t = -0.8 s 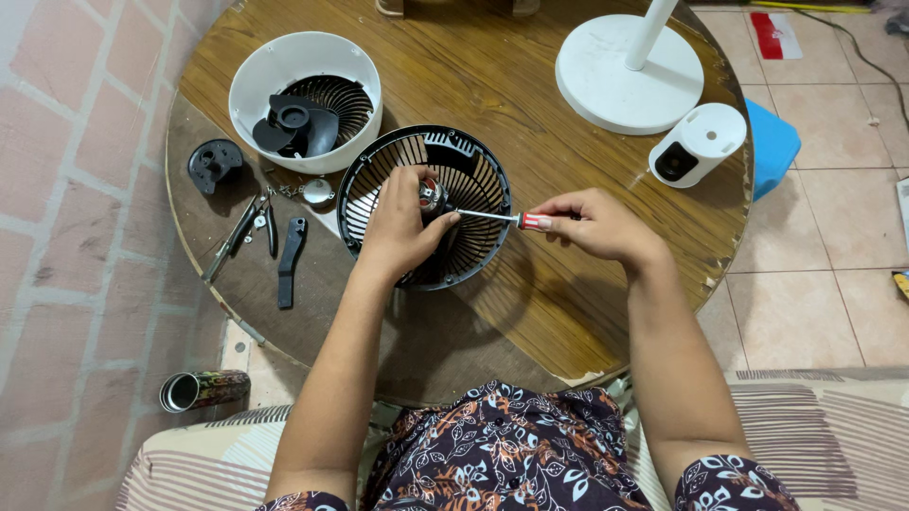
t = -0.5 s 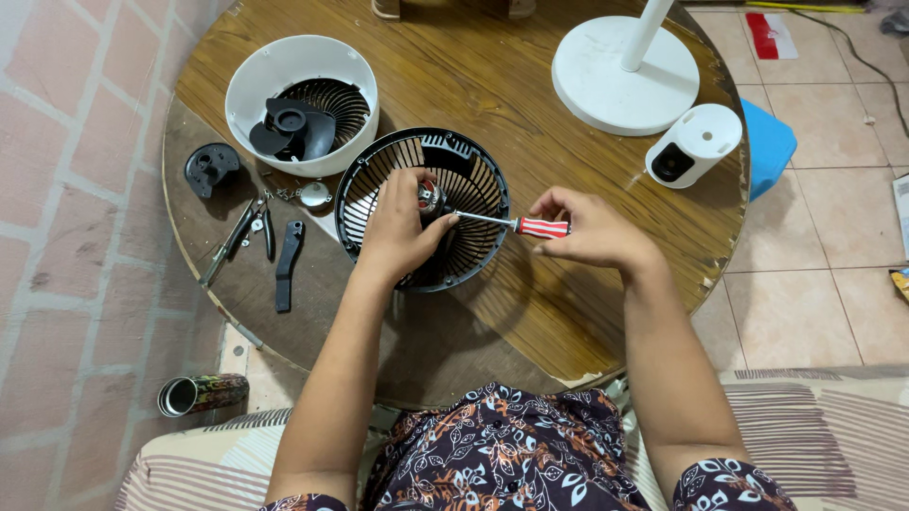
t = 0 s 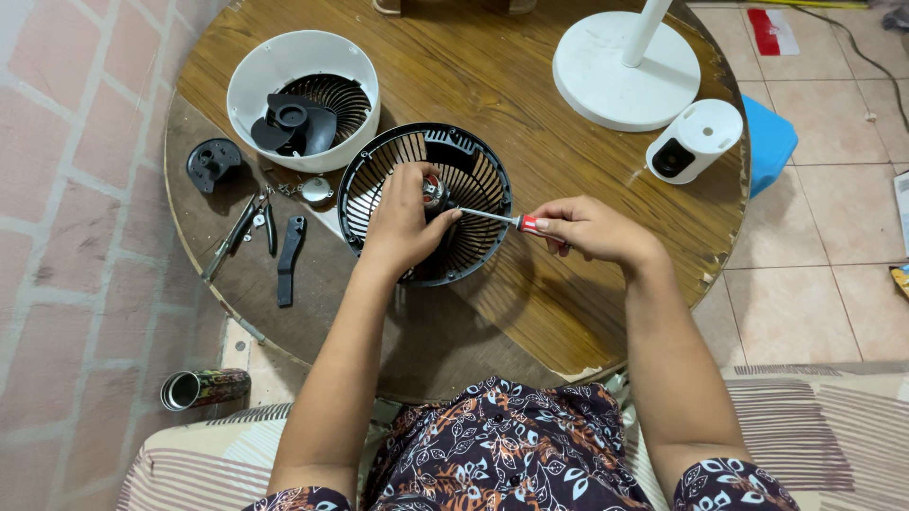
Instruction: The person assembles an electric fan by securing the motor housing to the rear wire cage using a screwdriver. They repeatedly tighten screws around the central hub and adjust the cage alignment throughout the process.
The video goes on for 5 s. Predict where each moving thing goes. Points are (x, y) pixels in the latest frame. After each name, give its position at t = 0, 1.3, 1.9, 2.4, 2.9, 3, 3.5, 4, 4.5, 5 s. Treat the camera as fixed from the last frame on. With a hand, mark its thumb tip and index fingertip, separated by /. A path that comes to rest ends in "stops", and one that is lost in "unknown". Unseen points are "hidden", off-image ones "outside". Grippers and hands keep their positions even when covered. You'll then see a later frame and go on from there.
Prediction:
right hand: (534, 230)/(528, 229) (533, 218)/(533, 212) (548, 231)/(540, 211) (542, 226)/(538, 194) (537, 209)/(548, 224) (535, 204)/(550, 223) (538, 233)/(537, 220) (542, 237)/(543, 217) (534, 232)/(524, 222) (535, 229)/(529, 223)

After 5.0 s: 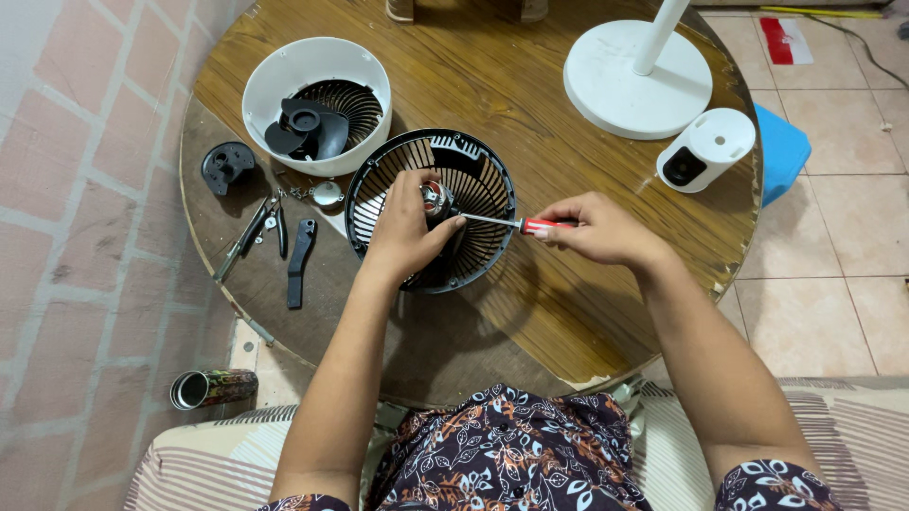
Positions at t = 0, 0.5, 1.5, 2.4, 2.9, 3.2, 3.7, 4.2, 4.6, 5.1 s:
right hand: (537, 236)/(532, 229) (549, 242)/(549, 222) (530, 240)/(531, 233) (528, 244)/(528, 225) (538, 243)/(536, 226) (530, 247)/(529, 225) (533, 248)/(540, 229) (531, 244)/(528, 252) (527, 245)/(535, 230) (523, 258)/(535, 253)

